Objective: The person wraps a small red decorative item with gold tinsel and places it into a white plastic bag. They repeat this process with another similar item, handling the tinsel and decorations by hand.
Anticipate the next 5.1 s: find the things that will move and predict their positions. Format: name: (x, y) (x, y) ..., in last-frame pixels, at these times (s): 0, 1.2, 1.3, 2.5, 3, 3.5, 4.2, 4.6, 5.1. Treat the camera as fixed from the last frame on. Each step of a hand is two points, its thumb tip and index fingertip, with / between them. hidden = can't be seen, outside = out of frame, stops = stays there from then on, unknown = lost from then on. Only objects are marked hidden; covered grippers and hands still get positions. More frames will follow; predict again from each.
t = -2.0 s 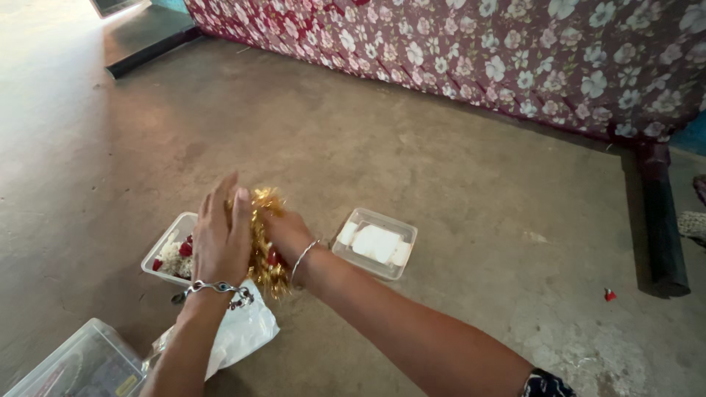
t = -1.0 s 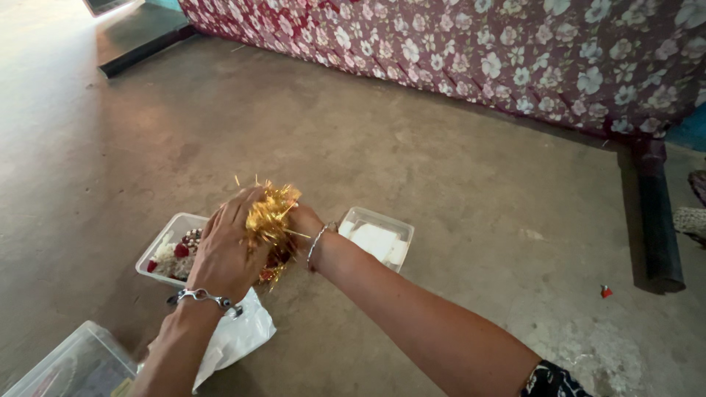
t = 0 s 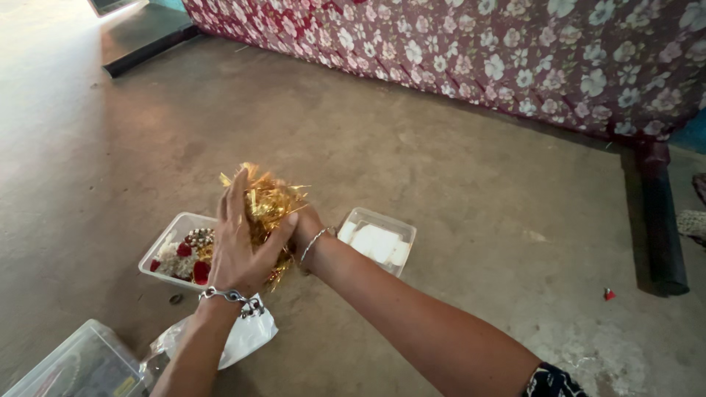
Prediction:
gold and red ornament with tinsel: (267, 215) (244, 212) (240, 209) (225, 208) (243, 218) (251, 252) (252, 255) (226, 267) (251, 275)
left hand: (290, 220)/(237, 169) (237, 194)/(219, 182) (229, 199)/(218, 193) (186, 202)/(241, 190) (239, 201)/(262, 198) (242, 215)/(258, 221) (222, 195)/(245, 200) (206, 228)/(229, 213) (242, 250)/(249, 231)
right hand: (279, 180)/(251, 188) (274, 182)/(250, 190) (264, 168)/(260, 171) (233, 190)/(233, 187) (209, 204)/(231, 181) (236, 200)/(241, 204) (245, 184)/(254, 186) (229, 236)/(221, 231) (252, 241)/(249, 222)

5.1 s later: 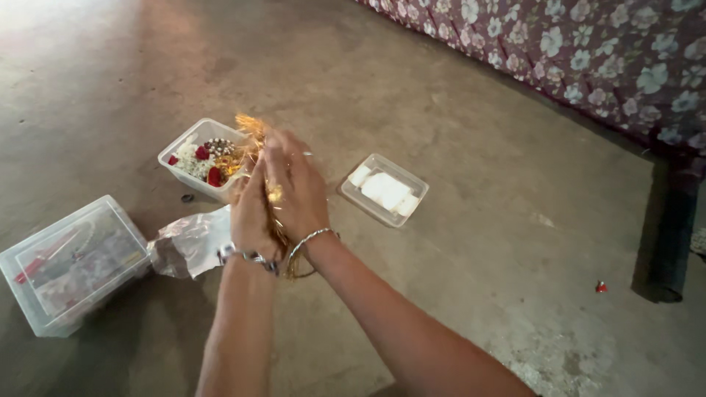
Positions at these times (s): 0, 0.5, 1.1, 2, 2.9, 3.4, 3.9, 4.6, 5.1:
gold and red ornament with tinsel: (265, 182) (236, 165) (267, 185) (283, 170) (250, 166) (250, 157) (248, 167) (260, 181) (261, 182)
left hand: (261, 158)/(269, 143) (217, 143)/(242, 125) (252, 147)/(267, 139) (235, 130)/(241, 126) (257, 166)/(244, 152) (242, 150)/(256, 150) (239, 187)/(262, 178) (216, 174)/(248, 157) (238, 178)/(235, 152)
right hand: (273, 146)/(273, 131) (258, 150)/(250, 126) (291, 123)/(289, 131) (310, 153)/(288, 144) (258, 168)/(292, 144) (266, 148)/(261, 148) (267, 144)/(257, 152) (271, 162)/(269, 156) (277, 160)/(269, 159)

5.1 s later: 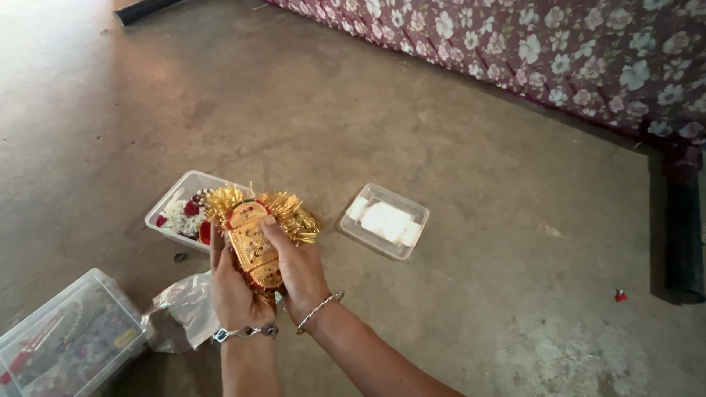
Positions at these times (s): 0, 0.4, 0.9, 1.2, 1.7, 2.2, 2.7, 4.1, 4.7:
gold and red ornament with tinsel: (254, 244) (251, 244) (257, 253) (256, 254) (242, 243) (236, 260) (241, 246) (255, 223) (239, 245)
left hand: (229, 243)/(223, 215) (224, 244)/(242, 224) (242, 245)/(257, 227) (234, 230)/(261, 217) (226, 230)/(248, 230) (193, 239)/(219, 217) (236, 236)/(251, 227) (183, 240)/(206, 206) (216, 245)/(226, 221)
right hand: (269, 221)/(259, 219) (265, 222)/(259, 217) (273, 231)/(274, 201) (275, 230)/(276, 207) (235, 238)/(257, 199) (234, 239)/(237, 224) (249, 226)/(261, 196) (259, 199)/(259, 185) (236, 224)/(239, 208)

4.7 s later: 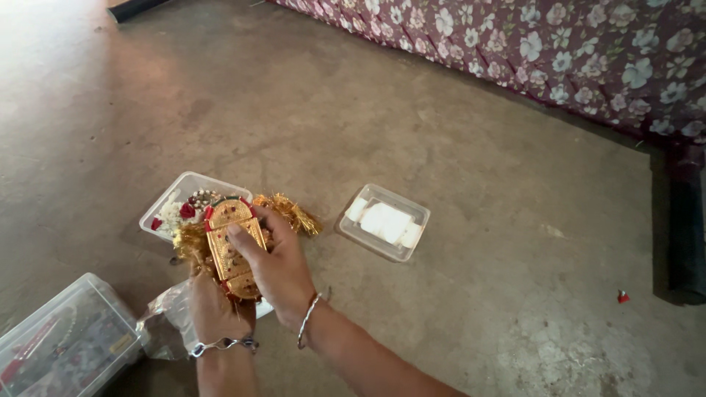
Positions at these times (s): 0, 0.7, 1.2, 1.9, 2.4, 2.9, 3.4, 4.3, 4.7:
gold and red ornament with tinsel: (235, 248) (243, 247) (247, 257) (245, 257) (238, 245) (236, 243) (238, 249) (234, 254) (256, 227)
left hand: (212, 248)/(222, 223) (219, 241)/(238, 222) (220, 242)/(214, 207) (236, 233)/(253, 221) (212, 228)/(232, 209) (183, 222)/(205, 196) (191, 206)/(207, 183) (182, 230)/(200, 193) (189, 238)/(209, 207)
right hand: (232, 227)/(235, 210) (240, 228)/(255, 192) (248, 234)/(254, 214) (238, 193)/(224, 163) (222, 225)/(226, 197) (229, 227)/(237, 216) (229, 228)/(220, 222) (222, 236)/(218, 225) (251, 208)/(257, 199)

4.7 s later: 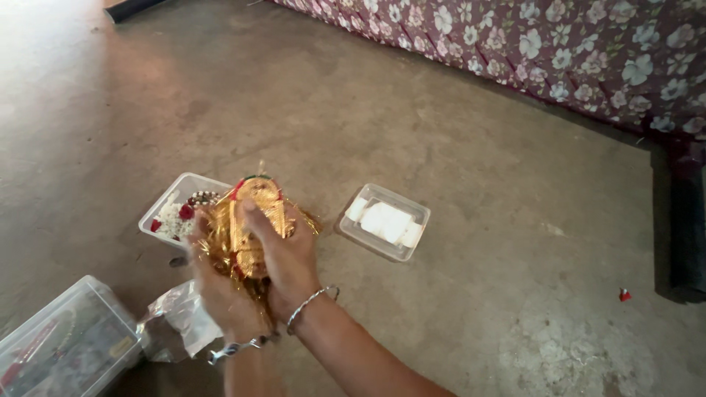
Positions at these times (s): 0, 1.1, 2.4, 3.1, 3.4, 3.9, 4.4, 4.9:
gold and red ornament with tinsel: (254, 227) (280, 221) (276, 266) (275, 279) (286, 260) (295, 264) (305, 269) (289, 278)
white plastic bag: (183, 320) (183, 320) (183, 320) (196, 298) (214, 312) (216, 396) (236, 377) (218, 304)
left hand: (186, 238)/(207, 207) (215, 237)/(221, 228) (220, 275)/(213, 273) (188, 310)/(179, 314) (215, 268)/(210, 264) (246, 272)/(240, 266) (258, 289)/(253, 278) (219, 254)/(233, 243)
right hand: (249, 208)/(255, 199) (291, 196)/(274, 197) (278, 244)/(266, 242) (269, 259)/(262, 260) (284, 240)/(275, 233) (297, 240)/(284, 243) (304, 248)/(298, 248) (283, 264)/(282, 246)

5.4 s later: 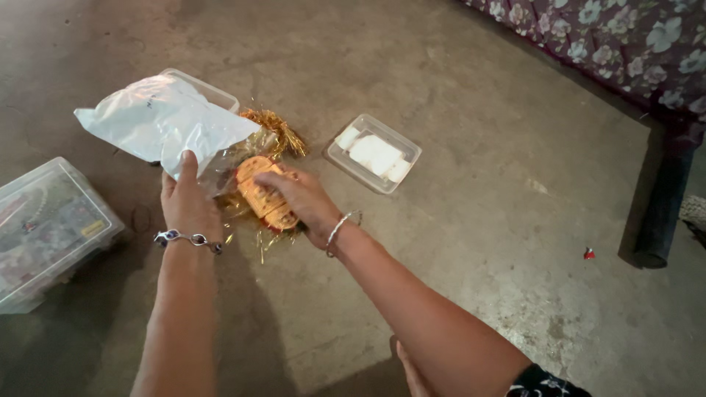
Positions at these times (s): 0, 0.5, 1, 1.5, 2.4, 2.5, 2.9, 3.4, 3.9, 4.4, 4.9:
gold and red ornament with tinsel: (266, 194) (270, 208) (268, 192) (275, 188) (265, 183) (267, 184) (247, 190) (251, 196) (250, 181) (255, 189) (235, 173)
white plastic bag: (168, 125) (210, 117) (217, 128) (222, 134) (258, 139) (261, 140) (237, 130) (236, 143) (204, 137) (231, 133) (202, 136)
left hand: (187, 152)/(181, 144) (253, 175)/(227, 156) (232, 184)/(227, 152) (239, 197)/(234, 162) (243, 164)/(250, 168) (242, 165)/(248, 167) (209, 163)/(234, 154) (240, 173)/(256, 172) (225, 165)/(232, 152) (250, 173)/(254, 162) (227, 167)/(218, 158)
right hand: (261, 176)/(256, 179) (265, 185)/(257, 194) (280, 173)/(270, 173) (289, 169)/(279, 164) (279, 159)/(272, 155) (269, 173)/(266, 159) (259, 178)/(257, 163) (254, 178)/(248, 165) (244, 179)/(261, 158) (264, 170)/(255, 162) (254, 185)/(257, 137)

